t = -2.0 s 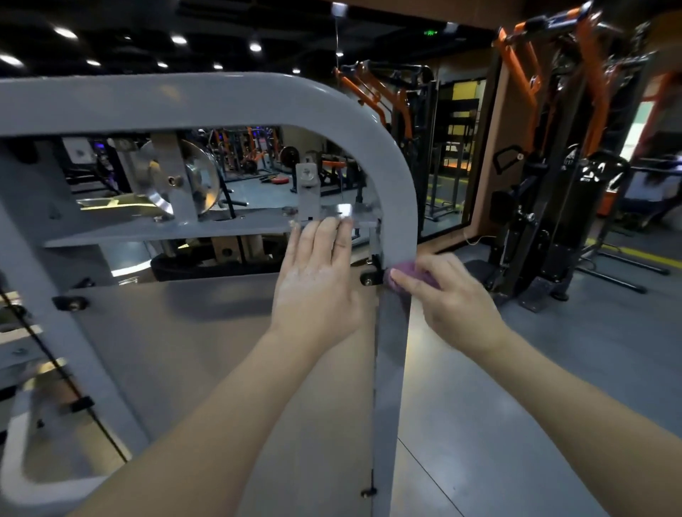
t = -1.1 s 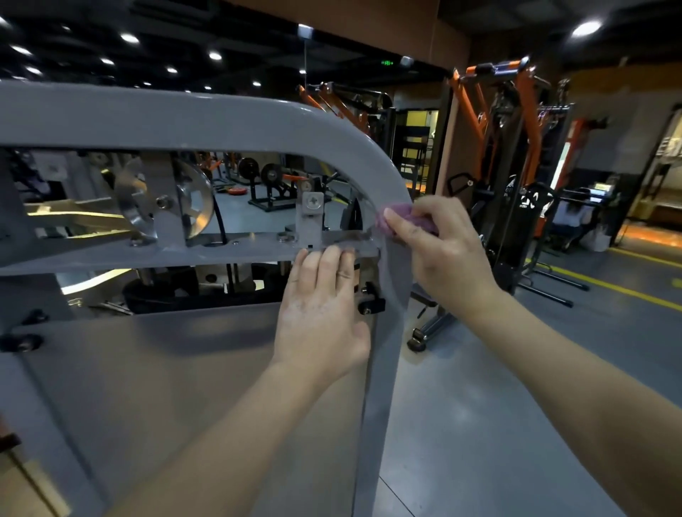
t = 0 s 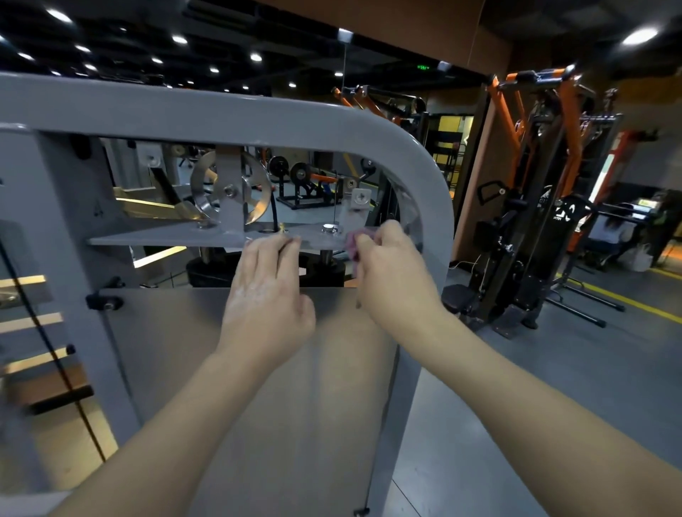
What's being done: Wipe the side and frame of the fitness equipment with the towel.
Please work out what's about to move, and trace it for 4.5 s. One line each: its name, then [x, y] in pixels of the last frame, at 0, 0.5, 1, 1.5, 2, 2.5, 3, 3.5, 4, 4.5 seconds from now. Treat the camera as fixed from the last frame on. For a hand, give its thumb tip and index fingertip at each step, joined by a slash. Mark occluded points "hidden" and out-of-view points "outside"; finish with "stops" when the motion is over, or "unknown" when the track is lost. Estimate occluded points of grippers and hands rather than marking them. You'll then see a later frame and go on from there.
purple towel: [359, 242] [376, 241] [431, 256] [432, 326] [456, 388] [481, 409] [489, 322] [476, 290] [481, 269] [448, 252]
left hand: [295, 296]/[290, 241] [285, 296]/[289, 243] [351, 318]/[356, 286] [412, 324]/[404, 305] [454, 384]/[451, 384] [464, 435]/[480, 427] [488, 323]/[491, 330] [475, 288]/[470, 293] [483, 259]/[480, 262] [473, 289]/[462, 263]
right hand: [365, 255]/[359, 243] [390, 264]/[382, 250] [441, 269]/[439, 254] [439, 344]/[430, 339] [446, 363]/[453, 367] [473, 364]/[465, 383] [468, 304]/[463, 282] [472, 287]/[468, 267] [486, 277]/[475, 254] [444, 261]/[450, 244]

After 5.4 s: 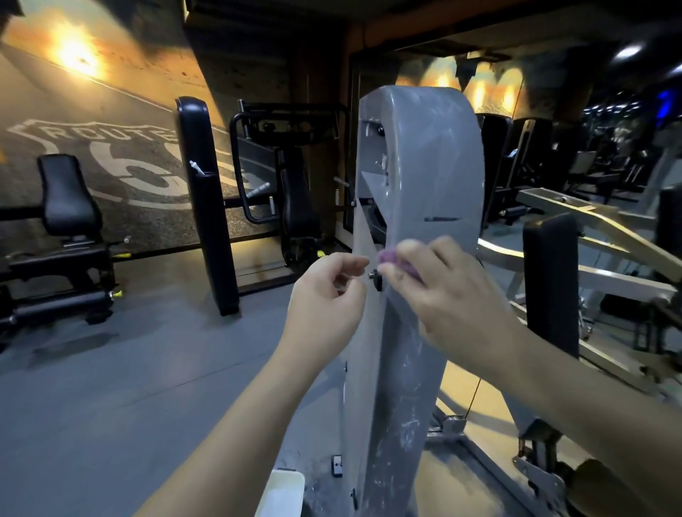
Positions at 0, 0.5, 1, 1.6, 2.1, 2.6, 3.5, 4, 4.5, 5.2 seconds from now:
purple towel: [394, 260] hidden hidden [408, 218] [453, 228] [452, 255] [452, 317] [452, 267] [450, 260] [455, 265]
left hand: [351, 280]/[368, 261] [324, 274]/[343, 269] [311, 287]/[330, 284] [354, 233]/[366, 236] [366, 209]/[380, 224] [369, 215]/[380, 235] [372, 219]/[392, 234] [370, 217]/[385, 233] [370, 278]/[377, 252] [397, 312]/[383, 268]
right hand: [424, 278]/[395, 255] [409, 270]/[405, 263] [400, 288]/[401, 293] [432, 232]/[414, 203] [470, 234]/[456, 212] [467, 262]/[458, 239] [459, 319]/[452, 298] [458, 270]/[452, 251] [462, 276]/[456, 248] [470, 267]/[450, 246]

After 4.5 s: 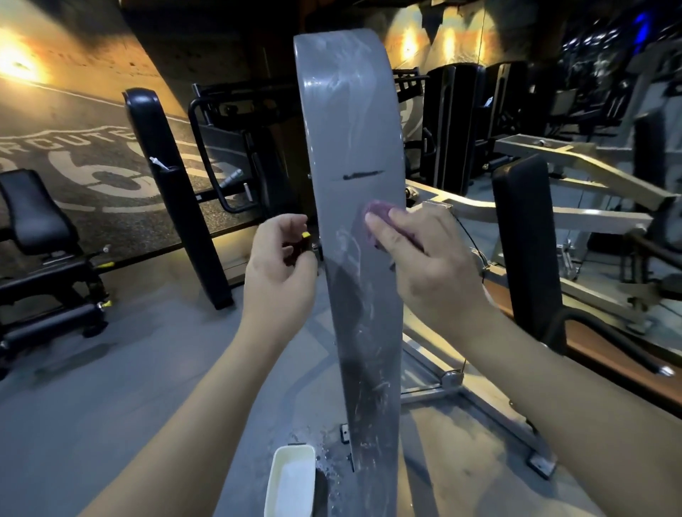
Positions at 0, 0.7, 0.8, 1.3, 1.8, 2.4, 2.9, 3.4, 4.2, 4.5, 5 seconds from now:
purple towel: [382, 219] [386, 223] [384, 217] [361, 254] [359, 269] [335, 230] [345, 285] [358, 325] [377, 335] [378, 238] [386, 297]
left hand: [304, 250]/[306, 221] [338, 280]/[320, 237] [338, 281]/[320, 237] [335, 293]/[314, 231] [338, 310]/[320, 251] [338, 310]/[320, 249] [304, 311]/[304, 269] [322, 311]/[323, 272] [336, 307]/[324, 279] stops
right hand: [397, 234]/[385, 205] [402, 223]/[378, 204] [386, 225]/[376, 193] [374, 260]/[356, 228] [369, 263]/[348, 248] [351, 234]/[330, 209] [360, 289]/[336, 270] [363, 334]/[347, 318] [385, 338]/[366, 321] [398, 239]/[367, 220] [398, 297]/[376, 281]

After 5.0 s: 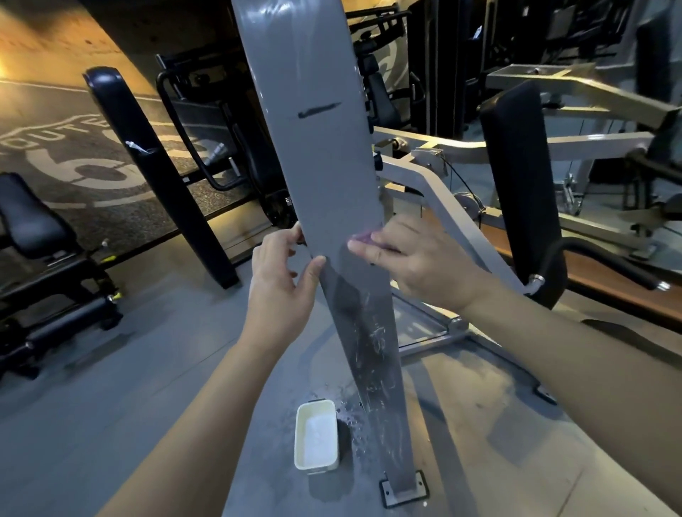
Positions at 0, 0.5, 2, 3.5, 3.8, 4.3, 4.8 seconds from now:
purple towel: [365, 241] [372, 227] [377, 327] [340, 248] [342, 305] [333, 263] [311, 240]
left hand: [317, 257]/[303, 234] [319, 256]/[306, 232] [319, 257]/[306, 234] [291, 318]/[312, 265] [284, 316]/[311, 265] [282, 308]/[294, 275] [263, 310]/[278, 287]
right hand: [378, 240]/[354, 226] [371, 228]/[365, 241] [380, 341]/[369, 317] [347, 256]/[338, 241] [352, 319]/[335, 308] [340, 269]/[317, 250] [327, 253]/[301, 235]

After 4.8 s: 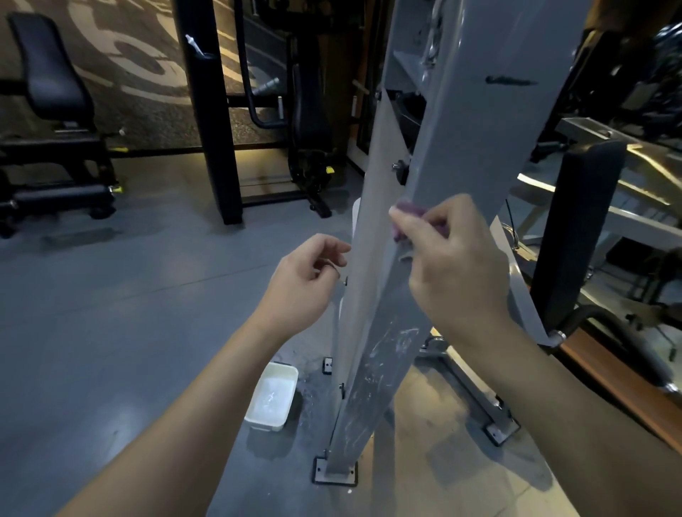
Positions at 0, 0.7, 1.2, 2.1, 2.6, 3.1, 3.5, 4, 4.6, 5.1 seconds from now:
purple towel: [410, 219] [404, 320] [382, 328] [323, 347] [379, 379] [443, 409] [430, 358] [396, 259] [419, 218] [431, 184]
left hand: [320, 269]/[346, 252] [407, 334]/[394, 317] [362, 307]/[378, 318] [298, 317]/[292, 328] [351, 362]/[361, 344] [432, 382]/[435, 382] [405, 355]/[378, 337] [377, 257]/[380, 244] [412, 212]/[397, 179] [423, 196]/[408, 158]
right hand: [421, 238]/[402, 209] [417, 310]/[418, 316] [402, 305]/[401, 314] [364, 323]/[358, 338] [410, 356]/[407, 326] [448, 406]/[446, 410] [441, 365]/[448, 347] [409, 282]/[407, 267] [442, 259]/[440, 243] [468, 254]/[462, 259]

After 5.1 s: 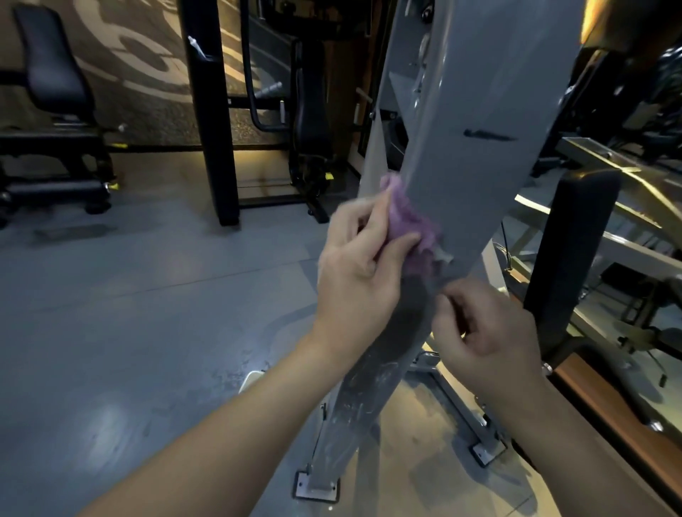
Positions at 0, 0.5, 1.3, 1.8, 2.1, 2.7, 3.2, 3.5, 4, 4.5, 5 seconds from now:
purple towel: [410, 226] [426, 189] [399, 269] [374, 317] [356, 361] [368, 345] [367, 369] [379, 376] [387, 371] [383, 386] [382, 388]
left hand: [401, 238]/[388, 198] [416, 188]/[399, 151] [397, 270]/[397, 270] [363, 317]/[377, 302] [350, 359]/[358, 363] [352, 346]/[362, 339] [361, 365]/[364, 375] [374, 374]/[366, 382] [381, 362]/[372, 385] [384, 377]/[370, 401] [378, 377]/[372, 403]
right hand: [445, 301]/[440, 304] [437, 327]/[438, 336] [442, 338]/[456, 357] [391, 323]/[389, 322] [374, 369]/[374, 370] [387, 348]/[385, 353] [388, 372]/[390, 377] [397, 373]/[399, 375] [407, 373]/[410, 381] [394, 386]/[404, 398] [392, 385]/[404, 399]

